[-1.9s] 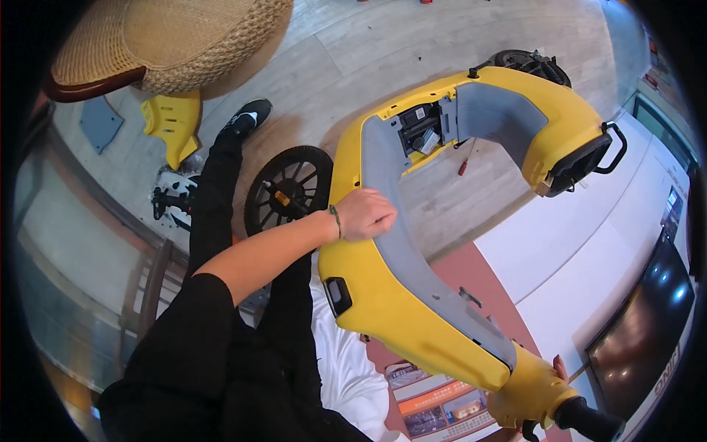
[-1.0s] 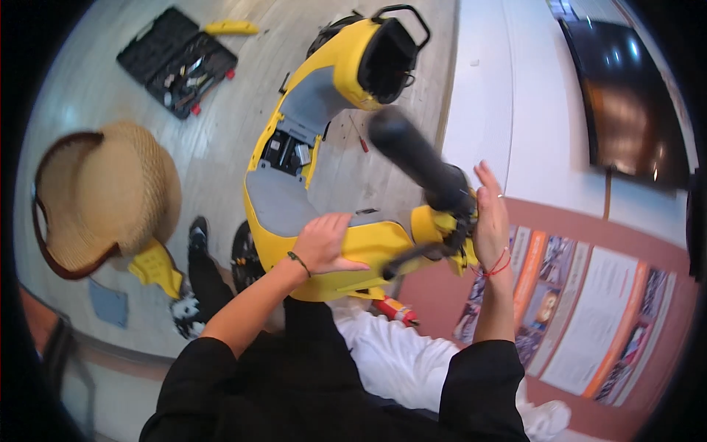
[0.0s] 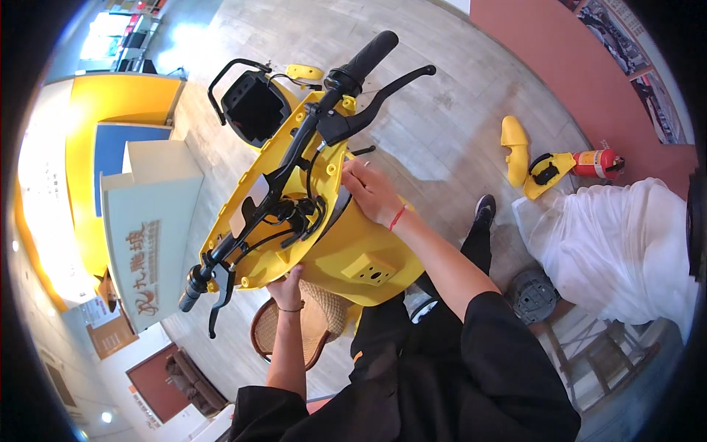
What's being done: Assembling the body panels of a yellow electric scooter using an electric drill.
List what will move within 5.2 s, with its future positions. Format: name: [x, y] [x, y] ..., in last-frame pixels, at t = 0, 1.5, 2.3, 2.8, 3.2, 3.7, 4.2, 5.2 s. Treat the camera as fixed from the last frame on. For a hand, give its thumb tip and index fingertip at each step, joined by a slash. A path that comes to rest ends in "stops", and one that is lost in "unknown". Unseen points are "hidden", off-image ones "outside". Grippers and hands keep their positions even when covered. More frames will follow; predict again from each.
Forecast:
yellow front fairing panel: [359, 254] [335, 263] [336, 263] [334, 265] [351, 282] [384, 301] [377, 302] [351, 287]
left hand: [299, 265]/[276, 251] [244, 284]/[225, 267] [226, 291]/[218, 271] [223, 288]/[208, 266] [250, 261]/[234, 246] [255, 260]/[241, 252] [255, 255]/[241, 248] [229, 293]/[214, 283]
right hand: [343, 176]/[342, 179] [451, 260]/[442, 257] [414, 251]/[400, 247] [408, 250]/[402, 250] [408, 210]/[409, 216] [373, 208]/[373, 214] [372, 210]/[370, 216] [393, 211]/[394, 220]

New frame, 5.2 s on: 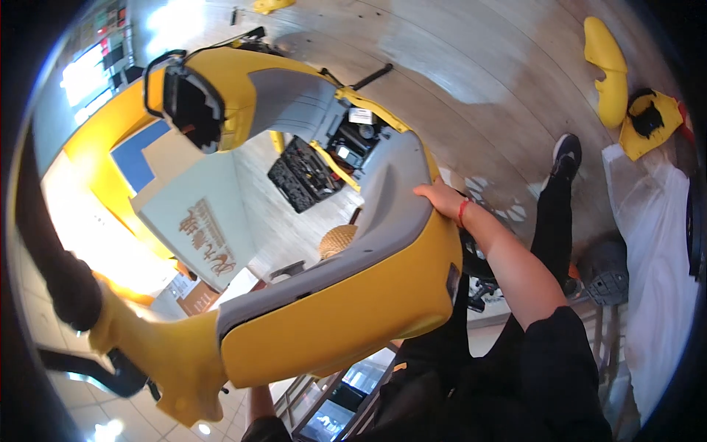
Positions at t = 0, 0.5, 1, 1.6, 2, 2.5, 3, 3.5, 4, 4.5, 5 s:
yellow front fairing panel: [353, 320] [337, 319] [331, 317] [344, 323] [338, 308] [352, 309] [339, 290] [348, 289] [324, 287] [376, 280] [426, 267]
left hand: [230, 346]/[222, 325] [219, 365]/[210, 344] [232, 363]/[225, 343] [238, 363]/[231, 338] [336, 393]/[331, 385] [311, 269]/[273, 278] [409, 249]/[360, 233] [407, 240]/[362, 226] [402, 388]/[414, 372] [269, 372]/[258, 362] [304, 339]/[290, 322]
right hand: [414, 189]/[423, 190] [286, 376]/[252, 291] [271, 364]/[244, 289] [248, 349]/[253, 285] [360, 249]/[359, 235] [344, 230]/[355, 234] [419, 287]/[443, 250] [424, 272]/[432, 240] [441, 248]/[417, 238] [453, 224]/[435, 216] [455, 237]/[445, 230]

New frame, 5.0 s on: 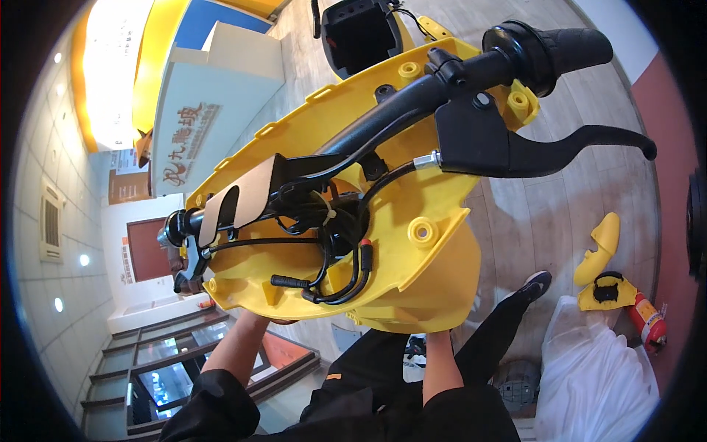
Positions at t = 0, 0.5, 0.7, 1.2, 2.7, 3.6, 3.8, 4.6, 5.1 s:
yellow front fairing panel: [431, 293] [391, 292] [397, 286] [402, 279] [371, 289] [373, 294] [374, 302] [364, 295] [345, 280]
left hand: [293, 291]/[289, 266] [331, 271]/[328, 248] [354, 248]/[346, 223] [361, 251]/[357, 218] [349, 247]/[337, 190] [363, 244]/[361, 204] [370, 248]/[367, 202] [383, 274]/[382, 255] [331, 313]/[343, 244]
right hand: [446, 288]/[439, 280] [498, 274]/[504, 264] [480, 181]/[480, 160] [495, 150]/[478, 137] [443, 261]/[446, 231] [339, 212]/[365, 207] [332, 208]/[349, 192] [349, 248]/[341, 229] [291, 248]/[323, 233]

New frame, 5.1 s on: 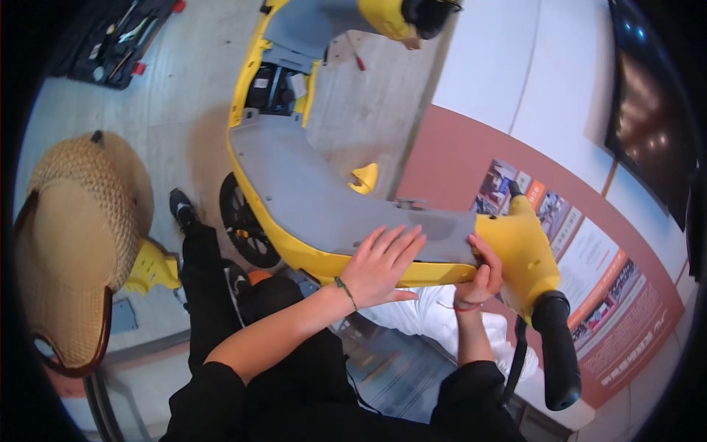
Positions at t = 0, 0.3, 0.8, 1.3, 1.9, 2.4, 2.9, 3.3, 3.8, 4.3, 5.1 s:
yellow front fairing panel: [337, 267] [342, 265] [331, 264] [392, 260] [404, 273] [412, 247] [352, 245] [381, 262] [378, 260] [384, 265] [390, 281]
left hand: [415, 299]/[420, 240] [422, 288]/[428, 236] [417, 286]/[419, 237] [394, 267]/[388, 230] [344, 258]/[343, 233] [367, 226]/[389, 189] [451, 249]/[454, 217] [419, 252]/[417, 211] [413, 264]/[411, 222] [469, 224]/[470, 209] [460, 246]/[454, 278]
right hand: [482, 267]/[473, 247] [488, 280]/[479, 257] [462, 280]/[474, 260] [429, 251]/[431, 245] [430, 266]/[432, 252] [432, 267]/[451, 261] unknown

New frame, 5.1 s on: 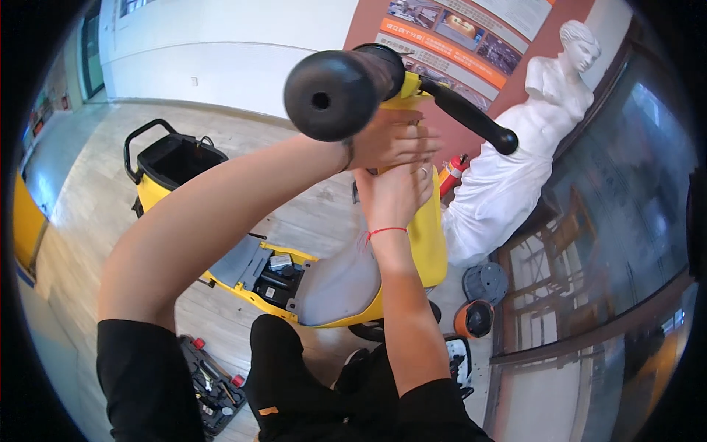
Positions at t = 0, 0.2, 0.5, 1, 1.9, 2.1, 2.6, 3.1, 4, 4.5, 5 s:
yellow front fairing panel: [422, 227] [425, 238] [426, 233] [416, 223] [411, 232] [419, 239] [412, 232] [427, 204] [425, 203] [412, 236] [413, 240]
left hand: [390, 149]/[427, 154] [390, 156]/[422, 158] [375, 147]/[414, 148] [384, 178]/[424, 174] [360, 192]/[353, 174] [401, 210]/[373, 205] [404, 209]/[384, 210] [420, 211]/[394, 209] [420, 214]/[392, 212] [395, 206]/[382, 216] [375, 224]/[376, 201]
right hand: [359, 162]/[426, 150] [363, 173]/[425, 162] [366, 173]/[423, 160] [367, 232]/[427, 213] [365, 208]/[428, 186] [389, 203]/[433, 185] [394, 208]/[440, 187] [408, 222]/[451, 198] [399, 242]/[440, 202] [492, 221]/[523, 184] [379, 210]/[366, 179]

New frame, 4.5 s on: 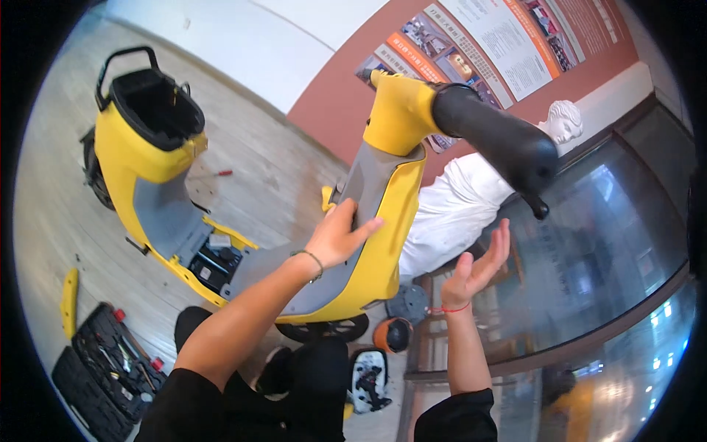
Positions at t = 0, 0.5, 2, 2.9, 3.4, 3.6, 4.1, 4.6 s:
yellow front fairing panel: [381, 249] [381, 252] [375, 233] [384, 241] [377, 248] [374, 251] [384, 240] [382, 246]
left hand: [375, 216]/[354, 222] [349, 229]/[352, 206] [336, 199]/[338, 212] [360, 188]/[344, 152] [361, 188]/[338, 151] [363, 186]/[340, 157] [392, 205]/[341, 189] [404, 191]/[370, 136]
right hand: [469, 253]/[503, 229] [358, 217]/[358, 184] [428, 217]/[424, 221] [359, 226]/[403, 178] [351, 225]/[403, 179] [355, 227]/[408, 183] [350, 217]/[410, 200] [339, 214]/[406, 211]

